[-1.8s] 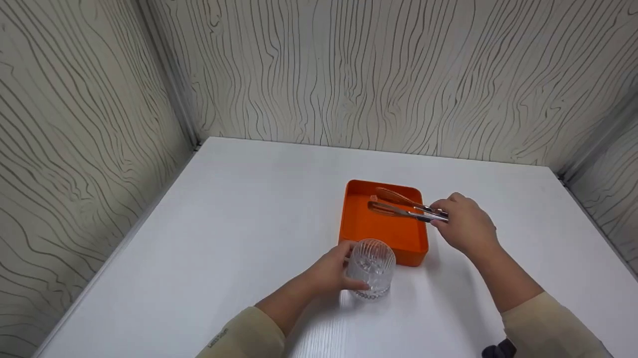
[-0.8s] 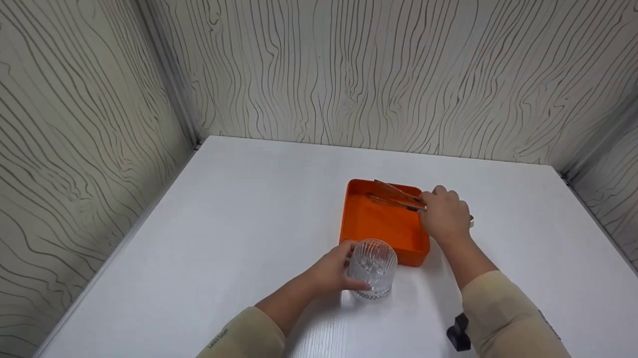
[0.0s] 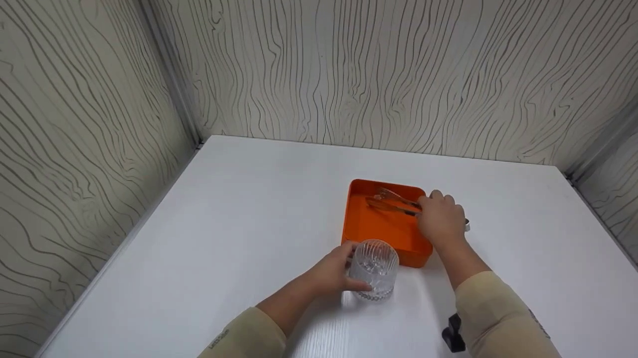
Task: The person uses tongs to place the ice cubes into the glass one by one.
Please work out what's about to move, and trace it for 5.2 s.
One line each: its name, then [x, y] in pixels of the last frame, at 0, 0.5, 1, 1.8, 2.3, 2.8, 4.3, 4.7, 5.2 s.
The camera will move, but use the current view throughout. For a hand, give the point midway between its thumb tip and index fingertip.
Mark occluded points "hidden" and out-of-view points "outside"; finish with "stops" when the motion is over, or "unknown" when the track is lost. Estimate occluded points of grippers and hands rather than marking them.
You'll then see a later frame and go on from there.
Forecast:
metal tongs: [408, 207] [405, 208] [406, 212] [412, 207] [416, 221] [424, 251] [433, 235] [455, 213] [467, 215]
clear ice cube: [377, 198] [377, 198] [373, 205] [373, 196] [375, 211] [378, 242] hidden hidden hidden
right hand: [427, 219] [425, 221] [424, 224] [433, 221] [445, 238] [454, 266] [461, 253] [482, 236] [493, 241]

